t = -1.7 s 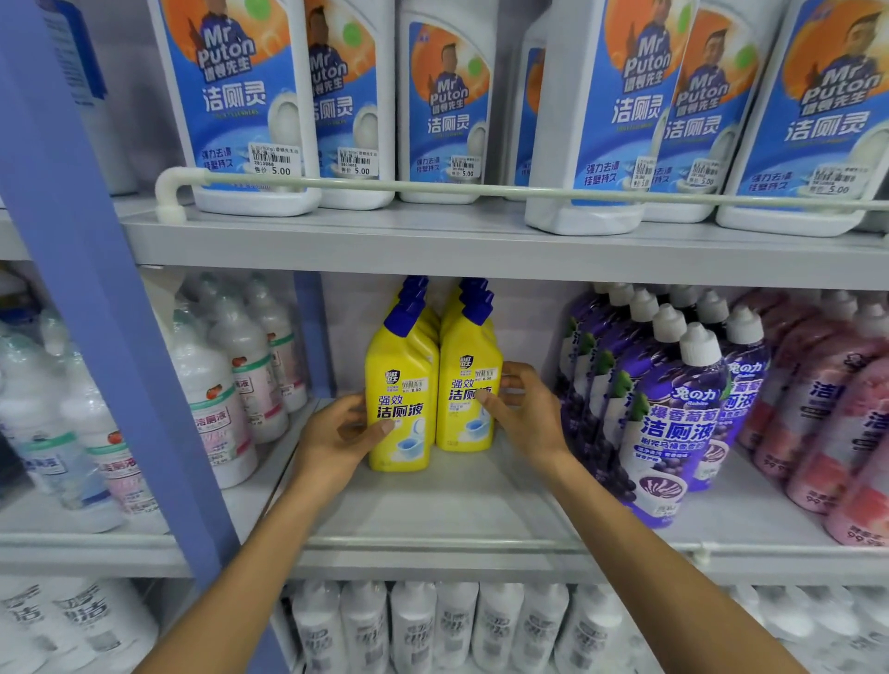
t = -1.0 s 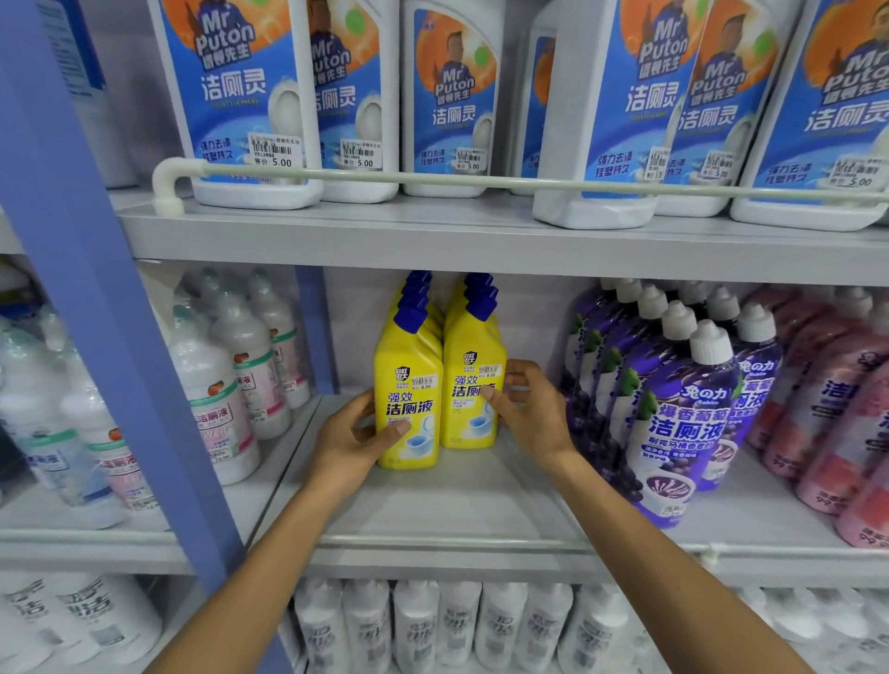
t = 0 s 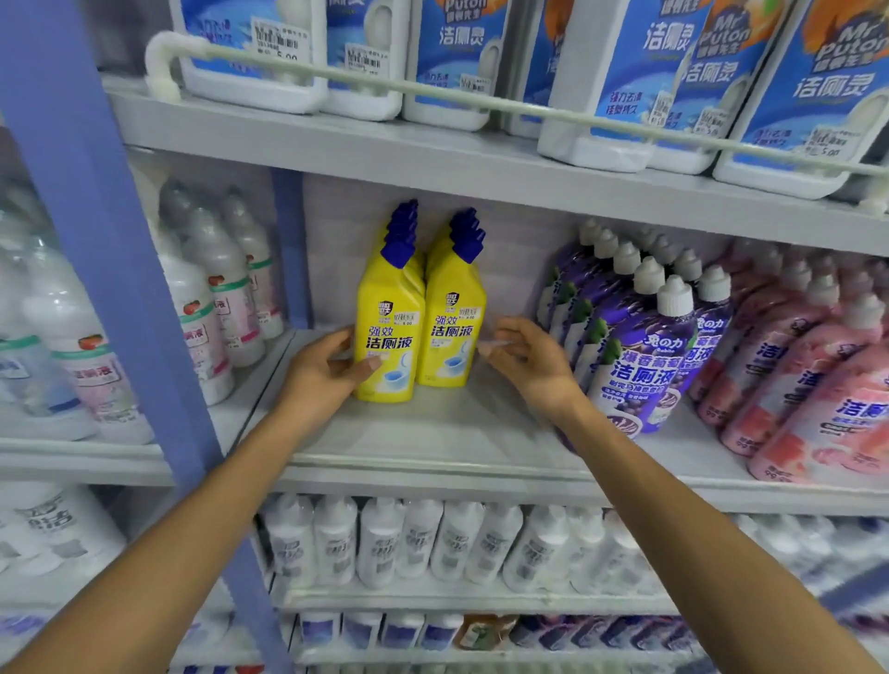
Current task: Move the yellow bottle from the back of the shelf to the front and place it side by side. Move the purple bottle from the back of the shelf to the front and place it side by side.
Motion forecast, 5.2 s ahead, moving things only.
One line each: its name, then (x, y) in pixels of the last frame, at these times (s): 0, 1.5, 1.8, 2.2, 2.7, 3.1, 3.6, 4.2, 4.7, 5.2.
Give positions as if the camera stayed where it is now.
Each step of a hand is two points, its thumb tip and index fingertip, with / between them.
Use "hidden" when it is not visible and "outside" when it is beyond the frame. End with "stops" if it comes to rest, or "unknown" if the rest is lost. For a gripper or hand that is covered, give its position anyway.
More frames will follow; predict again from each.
yellow bottle with blue cap: (389, 329) (439, 328) stops
purple bottle with white cap: (643, 372) (614, 380) (607, 378) (601, 378) (613, 379) stops
purple bottle with white cap: (697, 347) (668, 359) (666, 360) (665, 361) (672, 360) (664, 363) stops
left hand: (377, 362)/(368, 335) (632, 399)/(605, 365) (632, 394)/(601, 357) (631, 393)/(596, 356) (650, 335)/(631, 308) (633, 254)/(614, 262) (626, 262)/(636, 253) (616, 258)/(627, 250) (639, 249)/(637, 240) (625, 248)/(617, 240)
right hand: (482, 356)/(491, 332) (677, 354)/(688, 334) (681, 350)/(682, 330) (686, 353)/(682, 329) (716, 313)/(698, 288) (716, 289)/(716, 272) (690, 277)/(682, 267) (684, 277)/(674, 263) (681, 255)/(678, 252) (675, 256)/(666, 254)

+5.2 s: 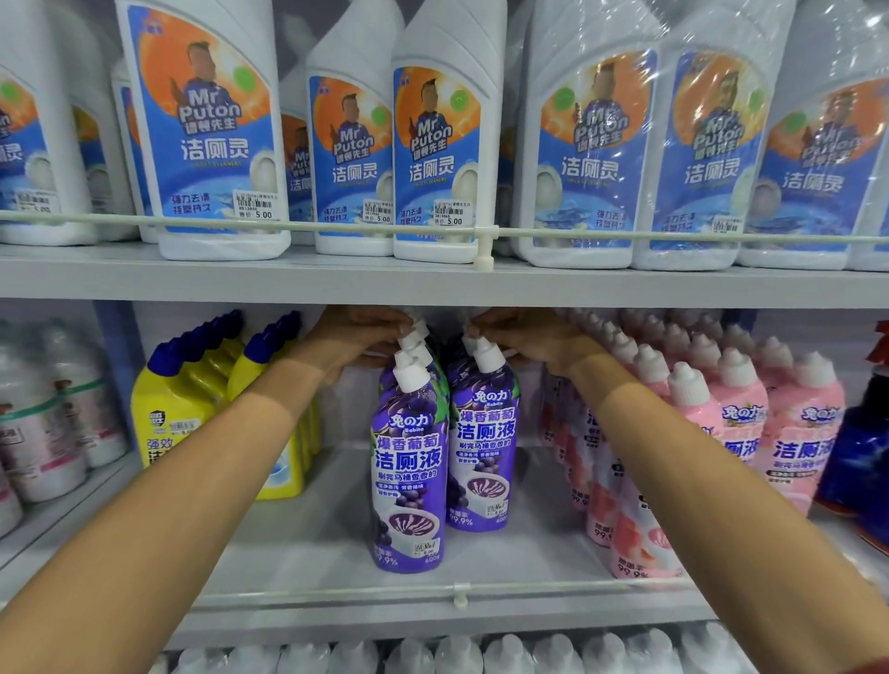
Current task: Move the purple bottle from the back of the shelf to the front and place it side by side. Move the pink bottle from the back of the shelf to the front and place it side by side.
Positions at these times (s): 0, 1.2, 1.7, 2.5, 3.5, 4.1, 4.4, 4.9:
purple bottle with white cap: (408, 474) (408, 474) (408, 474) (410, 467) (398, 469) (429, 456) stops
left hand: (407, 329)/(409, 322) (406, 317)/(412, 315) (409, 318)/(411, 314) (391, 422)/(391, 399) (387, 444)/(383, 400) (587, 491)/(558, 404) (734, 475)/(678, 404) (686, 466)/(663, 407)
right hand: (468, 331)/(468, 330) (470, 319)/(466, 317) (469, 319)/(465, 318) (494, 381)/(493, 362) (493, 391)/(507, 362) (789, 464)/(747, 381) outside/(877, 374) (816, 415)/(813, 381)

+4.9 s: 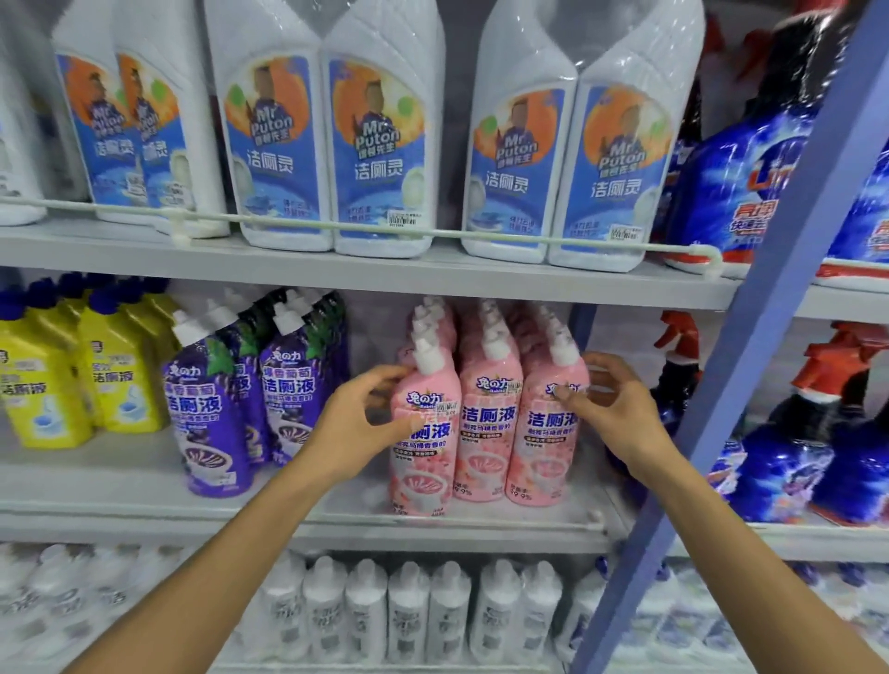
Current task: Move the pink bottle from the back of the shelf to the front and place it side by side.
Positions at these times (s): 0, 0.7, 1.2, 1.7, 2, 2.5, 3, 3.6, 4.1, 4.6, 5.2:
left hand: (421, 425)/(413, 374) (410, 423)/(410, 374) (419, 378)/(413, 344) (425, 371)/(424, 350) (400, 301)/(404, 300) (416, 317)/(420, 306) (414, 319)/(418, 310) (432, 299)/(431, 302) (430, 301)/(432, 298) (415, 305)/(423, 296) (432, 285)/(429, 291)
right hand: (557, 390)/(577, 361) (554, 391)/(575, 357) (562, 356)/(570, 337) (558, 355)/(560, 341) (574, 336)/(573, 324) (552, 323)/(553, 318) (544, 324)/(546, 322) (545, 314)/(544, 311) (543, 314)/(546, 313) (540, 312)/(541, 312) (537, 298)/(538, 298)

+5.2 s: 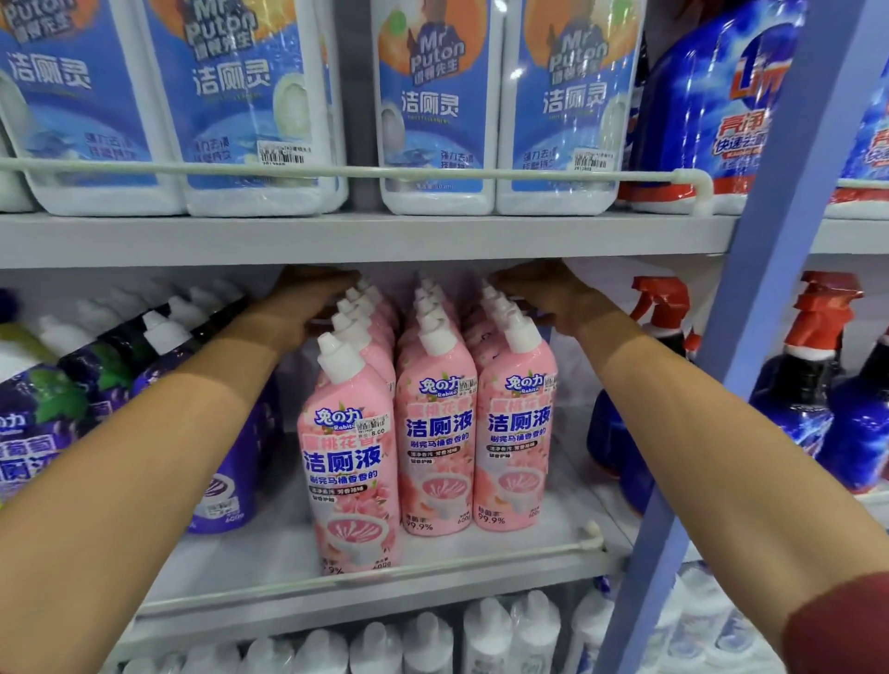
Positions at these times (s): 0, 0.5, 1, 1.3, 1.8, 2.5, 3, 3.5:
left hand: (364, 275)/(361, 284) (367, 282)/(366, 288) (367, 283)/(367, 287) (364, 282)/(362, 287) (347, 282)/(349, 288) (321, 350)/(335, 329) (337, 440)/(335, 381) (337, 439)/(329, 379)
right hand: (491, 279)/(491, 281) (485, 285)/(488, 284) (483, 284)/(488, 285) (483, 285)/(486, 286) (499, 282)/(507, 282) (526, 321)/(518, 309) (530, 351)/(534, 329) (531, 349)/(536, 335)

